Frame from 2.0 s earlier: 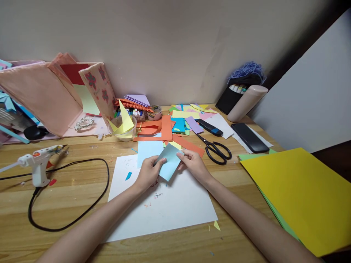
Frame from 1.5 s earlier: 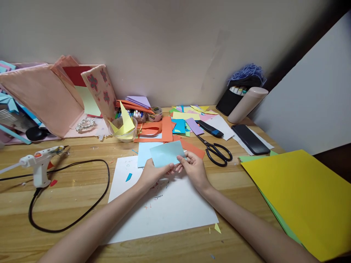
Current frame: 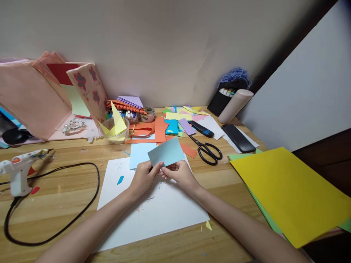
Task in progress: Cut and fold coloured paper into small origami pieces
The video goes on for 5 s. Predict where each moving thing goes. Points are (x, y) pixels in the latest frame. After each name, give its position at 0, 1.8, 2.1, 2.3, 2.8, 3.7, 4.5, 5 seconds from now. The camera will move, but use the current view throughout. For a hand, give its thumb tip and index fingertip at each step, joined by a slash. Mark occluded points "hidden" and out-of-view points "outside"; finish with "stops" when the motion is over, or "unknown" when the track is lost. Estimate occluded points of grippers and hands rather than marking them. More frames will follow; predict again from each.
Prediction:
small light blue paper rectangle: (167, 153) (165, 147) (166, 145) (168, 153) (185, 138) (176, 141) stops
light blue origami paper: (141, 154) (141, 154) (141, 154) (141, 154) (142, 150) (159, 168) (162, 166) (169, 170)
left hand: (162, 163)/(157, 175) (131, 179)/(148, 176) (154, 150)/(153, 149) (155, 155)/(155, 160) (152, 160)/(155, 160) (158, 157)/(154, 151) (161, 155)/(168, 154) (167, 165)/(168, 169)
right hand: (162, 168)/(160, 170) (175, 153)/(177, 159) (176, 152)/(177, 158) (178, 150)/(179, 154) (190, 146)/(198, 132) (178, 167)/(171, 167) (174, 158)/(175, 161) (174, 156)/(177, 158)

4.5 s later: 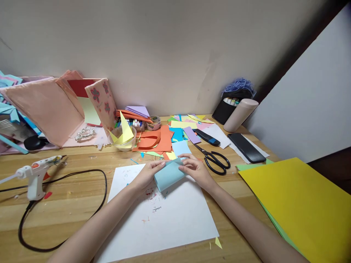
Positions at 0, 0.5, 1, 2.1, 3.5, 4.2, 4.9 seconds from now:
light blue origami paper: (169, 175) (177, 179) (181, 179) (174, 181) (170, 182) (172, 183) (172, 175)
left hand: (167, 163)/(174, 163) (173, 174)/(174, 178) (174, 171)/(170, 180) (167, 166)/(166, 176) (166, 165)/(163, 176) (167, 167)/(163, 179) (168, 164)/(164, 175)
right hand: (180, 167)/(181, 170) (180, 165)/(183, 167) (179, 165)/(182, 160) (176, 168)/(174, 169) (176, 167)/(178, 173) (181, 163)/(181, 170) (179, 166)/(186, 171)

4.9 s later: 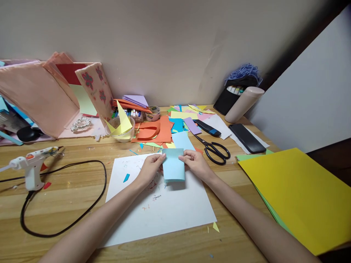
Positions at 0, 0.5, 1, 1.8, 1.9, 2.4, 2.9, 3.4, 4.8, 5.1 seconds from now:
light blue origami paper: (173, 165) (171, 162) (171, 160) (170, 154) (170, 154) (174, 157) (175, 150) (176, 150) (175, 151) (172, 153)
left hand: (168, 154)/(164, 165) (166, 156)/(162, 166) (168, 158)/(168, 163) (169, 159)/(169, 159) (169, 159)/(168, 159) (170, 162)/(169, 163) (171, 159)/(167, 172) (168, 160)/(164, 170) (171, 161)/(168, 171) (170, 164)/(169, 167)
right hand: (179, 157)/(186, 162) (176, 158)/(181, 163) (176, 160)/(172, 160) (174, 165)/(173, 164) (174, 166)/(173, 165) (176, 169)/(175, 169) (170, 165)/(170, 170) (173, 168)/(171, 165) (182, 156)/(183, 158) (179, 155)/(183, 160)

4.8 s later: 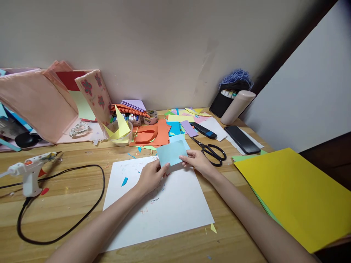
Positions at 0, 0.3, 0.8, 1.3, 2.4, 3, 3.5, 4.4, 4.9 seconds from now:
light blue origami paper: (172, 153) (169, 156) (176, 149) (172, 155) (162, 165) (175, 168) (179, 166) (180, 167) (182, 166)
left hand: (168, 163)/(166, 174) (167, 167)/(166, 170) (159, 160)/(157, 163) (160, 157)/(159, 165) (165, 161)/(167, 159) (161, 168)/(160, 147) (166, 167)/(172, 156) (167, 166)/(170, 155) (168, 166)/(170, 154)
right hand: (179, 158)/(180, 161) (176, 158)/(180, 162) (181, 154)/(184, 157) (183, 152)/(180, 156) (167, 175)/(178, 175) (182, 153)/(191, 160) (185, 154)/(192, 160) (185, 157)/(193, 163) (183, 165)/(193, 169)

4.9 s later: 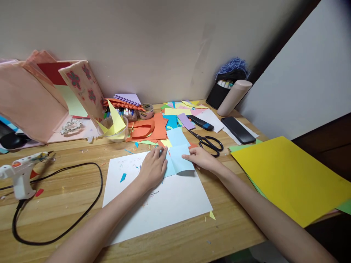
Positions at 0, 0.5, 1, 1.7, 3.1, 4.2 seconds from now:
light blue origami paper: (180, 159) (183, 159) (189, 157) (168, 155) (171, 162) (176, 175)
light blue paper half-sheet: hidden (170, 167) (161, 156) stops
left hand: (167, 160)/(168, 148) (167, 160)/(168, 148) (168, 159)/(168, 149) (165, 154)/(164, 166) (168, 157)/(162, 167) (174, 166)/(167, 176)
right hand: (182, 158)/(191, 161) (184, 164)/(188, 167) (191, 163)/(191, 166) (178, 153)/(169, 139) (175, 158)/(175, 159) (175, 157)/(178, 163)

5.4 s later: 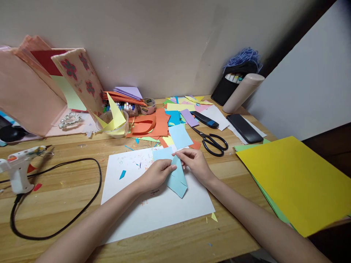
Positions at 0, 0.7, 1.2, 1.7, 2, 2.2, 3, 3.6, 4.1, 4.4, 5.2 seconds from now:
light blue origami paper: (177, 177) (176, 179) (175, 173) (170, 179) (168, 165) (179, 159) (177, 159) (168, 144) (155, 139) (155, 138) (159, 141)
black scissors: (210, 141) (210, 141) (210, 141) (210, 141) (210, 141) (210, 141) (210, 141) (208, 141) (191, 158) (185, 171) (183, 170)
left hand: (177, 165)/(171, 175) (177, 166)/(166, 173) (175, 162)/(169, 172) (173, 159)/(169, 163) (162, 148)/(159, 154) (164, 151)/(164, 155) (169, 157)/(168, 166) (163, 149)/(164, 150) (152, 146)/(148, 136) (151, 146)/(147, 136) (155, 149)/(152, 137)
right hand: (178, 152)/(173, 156) (178, 151)/(185, 164) (175, 161)/(182, 164) (171, 166)/(177, 169) (176, 161)/(180, 164) (185, 149)/(189, 153) (195, 143)/(191, 146) (207, 145)/(212, 141) (197, 144)/(183, 164) (187, 162)/(176, 180) (184, 164)/(174, 179)

